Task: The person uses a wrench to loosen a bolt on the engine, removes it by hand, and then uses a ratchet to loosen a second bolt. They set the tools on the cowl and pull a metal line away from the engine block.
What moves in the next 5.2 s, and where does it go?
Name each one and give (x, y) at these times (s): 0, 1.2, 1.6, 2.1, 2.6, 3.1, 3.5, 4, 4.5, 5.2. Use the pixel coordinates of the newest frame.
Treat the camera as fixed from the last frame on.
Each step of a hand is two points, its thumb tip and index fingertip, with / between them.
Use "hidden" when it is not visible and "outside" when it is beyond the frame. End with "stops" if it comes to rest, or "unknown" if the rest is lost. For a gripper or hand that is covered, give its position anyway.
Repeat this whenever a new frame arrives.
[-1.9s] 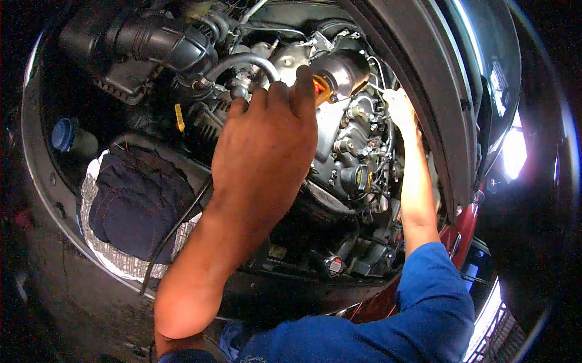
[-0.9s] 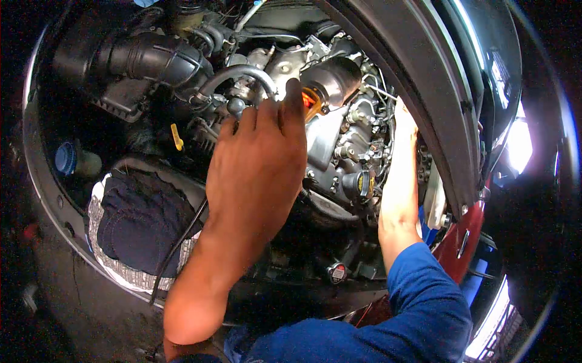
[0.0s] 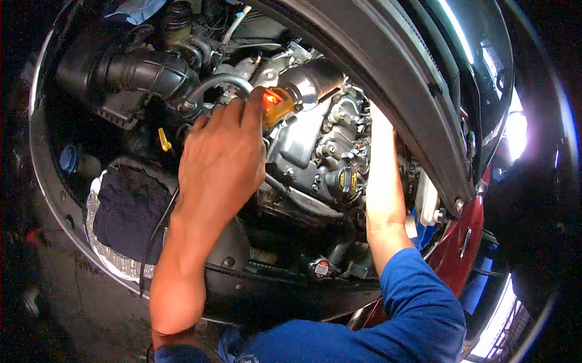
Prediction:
orange-handled work light: (291, 97) (282, 98) (276, 92) (291, 100) (291, 106) (289, 107) (285, 103) (285, 102) (289, 102) (291, 108)
long silver wrench: (366, 96) (367, 122) (367, 124) (372, 124) (365, 154) (359, 154) (359, 153) (366, 159) (477, 173) (428, 57)
left hand: (245, 138)/(255, 94) (243, 138)/(249, 95) (244, 133)/(246, 95) (248, 143)/(254, 100) (246, 146)/(254, 99) (251, 149)/(257, 99) (244, 142)/(252, 99) (240, 151)/(250, 96) (251, 146)/(255, 96) (246, 147)/(257, 101)
right hand: (376, 82)/(378, 84) (378, 107)/(389, 103) (373, 107)/(379, 116) (409, 123)/(405, 121) (404, 150)/(398, 167) (401, 149)/(393, 169) (398, 150)/(391, 170) (402, 157)/(393, 175) (520, 213)/(500, 233) (464, 67)/(460, 84)

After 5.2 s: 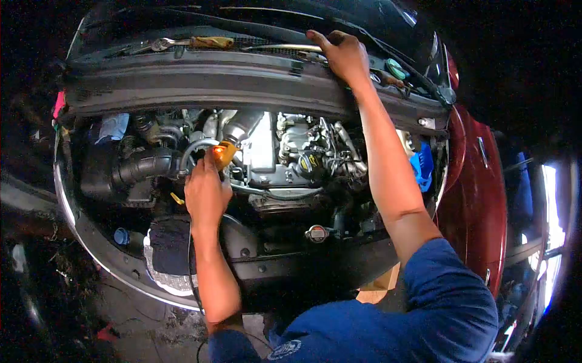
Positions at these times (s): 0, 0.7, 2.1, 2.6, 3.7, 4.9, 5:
orange-handled work light: (229, 143) (232, 144) (234, 143) (236, 144) (236, 145) (250, 145) (250, 145)
silver combination wrench: (316, 57) (337, 64) (360, 154) (350, 144) (346, 145) (361, 152) (364, 145)
left hand: (218, 178)/(209, 151) (219, 177)/(211, 151) (221, 170)/(213, 148) (223, 172)/(213, 147) (222, 170)/(212, 145) (230, 172)/(225, 145) (229, 173)/(224, 146)
right hand: (310, 35)/(329, 42) (345, 63)/(352, 56) (363, 156)/(370, 157) (350, 144)/(354, 141) (345, 140)/(351, 142) (359, 155)/(371, 160) (367, 150)/(374, 158)

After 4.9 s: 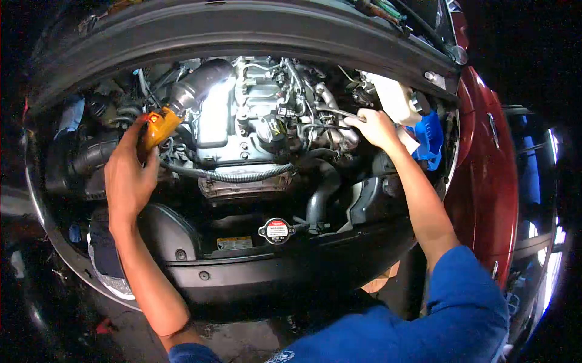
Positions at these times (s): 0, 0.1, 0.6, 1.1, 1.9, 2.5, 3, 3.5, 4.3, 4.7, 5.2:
orange-handled work light: (174, 111) (175, 111) (174, 112) (175, 113) (178, 115) (183, 115) (185, 114) (175, 116) (196, 116) stops
silver combination wrench: (346, 113) (351, 104) (327, 91) (323, 84) (316, 88) (318, 88) (325, 91) (315, 76) (315, 79) stops
left hand: (149, 150)/(141, 116) (149, 151)/(141, 118) (152, 148)/(144, 114) (150, 151)/(143, 115) (153, 151)/(146, 115) (158, 146)/(150, 114) (158, 153)/(148, 115) (151, 154)/(143, 114) (162, 155)/(157, 113) stops
right hand: (347, 120)/(364, 127) (356, 114)/(368, 125) (328, 93)/(331, 88) (326, 87)/(327, 79) (317, 88)/(332, 90) (318, 87)/(332, 88) (324, 89)/(338, 93) (315, 74)/(326, 78) (315, 78)/(326, 84) (310, 80)/(321, 88) (312, 81)/(321, 88)

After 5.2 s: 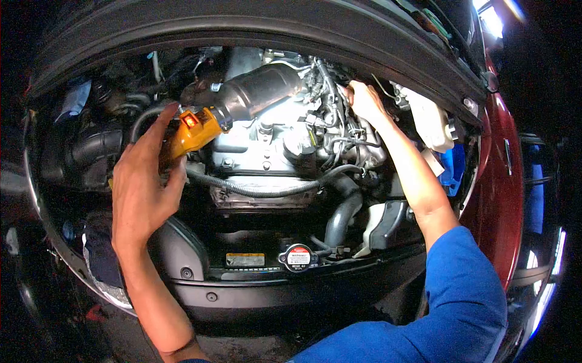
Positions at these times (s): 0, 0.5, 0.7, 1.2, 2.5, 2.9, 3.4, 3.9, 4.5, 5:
orange-handled work light: (218, 118) (220, 118) (217, 122) (196, 122) (200, 121) (206, 122) stops
right hand: (345, 88)/(353, 97) (340, 87)/(351, 101) (336, 88)/(354, 101) (348, 94)/(354, 97) (346, 90)/(356, 94) (343, 79)/(351, 82) (344, 83)/(347, 82) (343, 84)/(346, 79) (344, 83)/(351, 84) (339, 78)/(352, 92)

